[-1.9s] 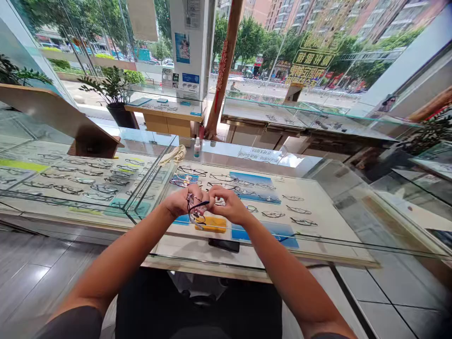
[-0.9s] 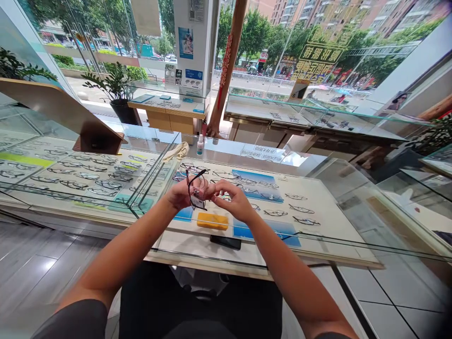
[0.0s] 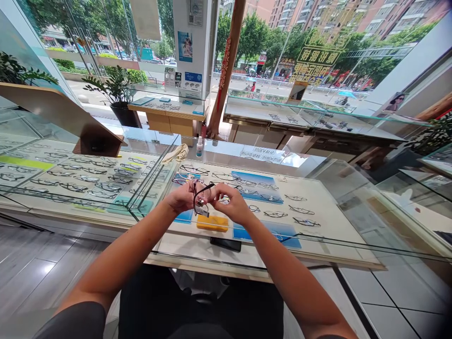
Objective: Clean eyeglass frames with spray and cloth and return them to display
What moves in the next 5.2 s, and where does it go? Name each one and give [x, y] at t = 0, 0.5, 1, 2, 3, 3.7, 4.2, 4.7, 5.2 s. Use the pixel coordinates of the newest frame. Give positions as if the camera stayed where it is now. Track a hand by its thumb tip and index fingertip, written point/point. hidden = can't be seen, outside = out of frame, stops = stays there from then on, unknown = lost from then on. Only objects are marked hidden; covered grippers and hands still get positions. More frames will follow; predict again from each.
thin-rimmed eyeglasses: [201, 198] [201, 196] [212, 180] [220, 180] [220, 180] [207, 176] [212, 175] [231, 173] [248, 168]
left hand: [197, 201]/[193, 201] [199, 200]/[194, 201] [211, 179]/[208, 178] [218, 182]/[215, 185] [217, 183]/[213, 187] [206, 173]/[204, 176] [213, 177]/[210, 180] [227, 175]/[229, 174] [206, 146]/[198, 139]
right hand: [211, 202]/[210, 203] [210, 202]/[210, 205] [219, 187]/[221, 190] [229, 182]/[238, 172] [225, 184]/[240, 167] [228, 191]/[228, 172] [215, 190]/[216, 180] [225, 183]/[224, 175] [241, 172]/[238, 166]

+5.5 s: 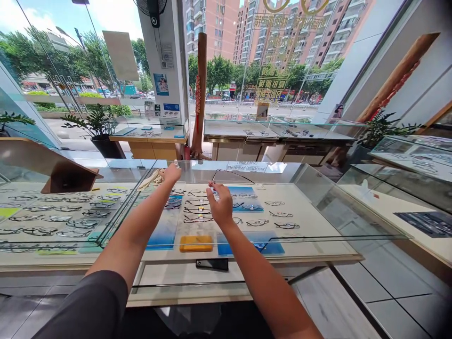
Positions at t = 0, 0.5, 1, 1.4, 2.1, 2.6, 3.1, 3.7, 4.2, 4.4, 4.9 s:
thin-rimmed eyeglasses: [214, 185] [205, 188] [192, 197] [186, 201] [199, 192] [203, 188] [204, 188] [205, 187] [207, 185] [207, 183] [209, 182]
small spray bottle: [175, 167] [171, 186] [156, 203] [160, 202] [158, 198] [108, 189] [102, 189] [106, 192] stops
beige cleaning cloth: [152, 179] [152, 179] [152, 179] [152, 179] [152, 179] [152, 179] [152, 179] [158, 175] [154, 159] [162, 157] [180, 204]
left hand: [184, 168]/[179, 168] [181, 184]/[184, 183] [176, 191]/[178, 205] [177, 192]/[177, 206] [170, 188]/[173, 199] [119, 190]/[114, 187] [119, 187]/[95, 180] [166, 181]/[159, 181] [147, 156]/[150, 162] [140, 137]/[145, 147] [181, 178]/[175, 186]
right hand: [208, 188]/[206, 184] [201, 193]/[196, 193] [192, 202]/[187, 209] [186, 206]/[181, 213] [201, 191]/[194, 195] [205, 190]/[197, 193] [206, 189]/[199, 192] [207, 188]/[199, 192] [208, 186]/[200, 189] [209, 185]/[202, 188] [212, 183]/[204, 186]

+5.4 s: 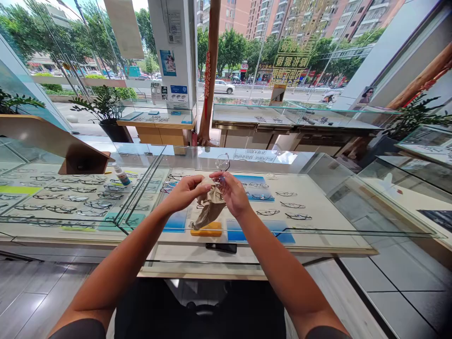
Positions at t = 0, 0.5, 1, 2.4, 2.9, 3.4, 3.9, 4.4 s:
thin-rimmed eyeglasses: [222, 172] [216, 173] [215, 173] [218, 172] [220, 170] [221, 118] [224, 96] [223, 100]
beige cleaning cloth: [208, 204] [201, 197] [199, 196] [211, 204] [218, 198] [216, 145] [221, 125] [221, 126]
left hand: [212, 186]/[207, 193] [205, 171]/[200, 180] [199, 171]/[195, 180] [223, 189]/[213, 198] [222, 186]/[224, 186] [226, 130]/[221, 140] [233, 120]/[227, 119] [227, 113]/[227, 124]
right hand: [224, 172]/[215, 176] [218, 176]/[210, 180] [220, 175]/[212, 179] [217, 177]/[209, 183] [223, 172]/[212, 178] [217, 120]/[206, 127] [225, 98]/[214, 103] [224, 104]/[210, 111]

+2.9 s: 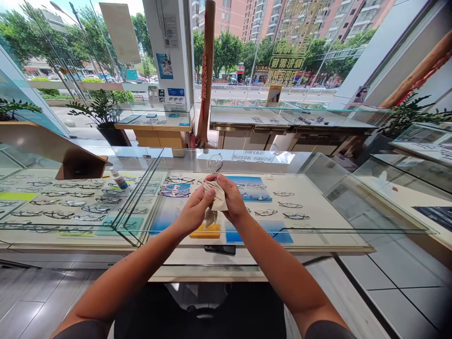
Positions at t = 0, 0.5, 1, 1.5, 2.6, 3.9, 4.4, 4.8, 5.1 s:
thin-rimmed eyeglasses: [215, 172] [214, 122] [216, 101] [215, 105] [216, 108] [211, 110] [206, 117] stops
beige cleaning cloth: [213, 200] [210, 149] [215, 131] [216, 131] [215, 133] [202, 125] [202, 133] [201, 133] [199, 138]
left hand: [217, 188]/[220, 187] [218, 133]/[215, 143] [226, 124]/[221, 122] [220, 117]/[220, 127] [217, 118]/[217, 130] [190, 102]/[197, 123] [201, 115]/[203, 121] [210, 120]/[205, 122] [206, 110]/[202, 126]
right hand: [217, 174]/[208, 180] [210, 125]/[200, 131] [218, 102]/[207, 107] [217, 108]/[204, 115] [216, 111]/[205, 115] [218, 109]/[214, 121] [209, 121]/[208, 135] [208, 122]/[210, 137] [204, 126]/[205, 140]

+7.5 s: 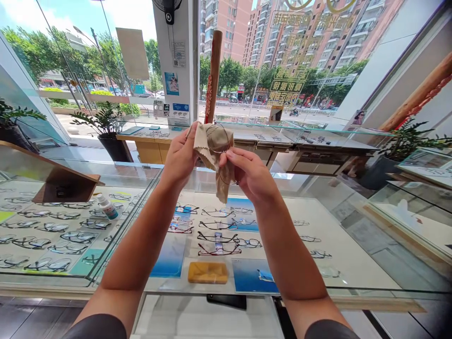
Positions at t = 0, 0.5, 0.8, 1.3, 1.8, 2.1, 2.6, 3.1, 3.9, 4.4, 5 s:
thin-rimmed eyeglasses: [221, 150] [232, 146] [231, 146] [227, 156] [226, 158] [226, 159] [224, 157] [217, 134] [222, 129] [228, 129] [228, 122]
beige cleaning cloth: [215, 153] [182, 149] [184, 150] [194, 152] [193, 154] [193, 153] [191, 155] [172, 137] [177, 138] stops
left hand: [197, 119]/[206, 139] [187, 120]/[179, 133] [193, 132]/[184, 119] [229, 167]/[224, 122] [225, 164]/[223, 132] [226, 166]/[220, 134] [227, 169]/[218, 134] [209, 145]/[185, 103] [213, 149]/[193, 108] [215, 149]/[197, 110] [215, 138]/[187, 111]
right hand: [224, 150]/[220, 166] [239, 142]/[234, 158] [238, 143]/[233, 160] [232, 151]/[232, 173] [230, 157]/[225, 174] [232, 159]/[223, 175] [235, 158]/[224, 177] [231, 154]/[239, 127] [246, 145]/[254, 119] [251, 143]/[261, 114] [251, 145]/[269, 114]

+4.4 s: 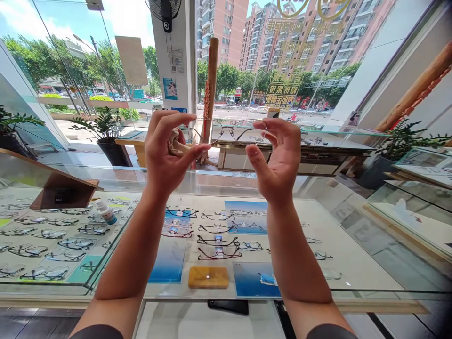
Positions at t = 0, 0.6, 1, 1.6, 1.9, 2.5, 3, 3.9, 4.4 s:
thin-rimmed eyeglasses: [226, 133] [226, 126] [227, 127] [228, 129] [225, 130] [226, 126] [225, 126] [219, 128] [220, 125]
beige cleaning cloth: [177, 144] [178, 145] [180, 147] [181, 151] [184, 158] [181, 149] stops
left hand: [214, 153]/[196, 115] [214, 142]/[186, 116] [213, 141]/[189, 117] [213, 139]/[194, 123] [210, 139]/[196, 124] [213, 141]/[190, 120] [213, 138]/[192, 116] [210, 138]/[185, 118] [213, 142]/[182, 116]
right hand: [249, 147]/[258, 119] [249, 148]/[266, 119] [250, 147]/[270, 116] [250, 145]/[265, 123] [249, 146]/[261, 126] [251, 142]/[261, 117] [249, 144]/[264, 118] [245, 146]/[255, 119] [247, 147]/[260, 115]

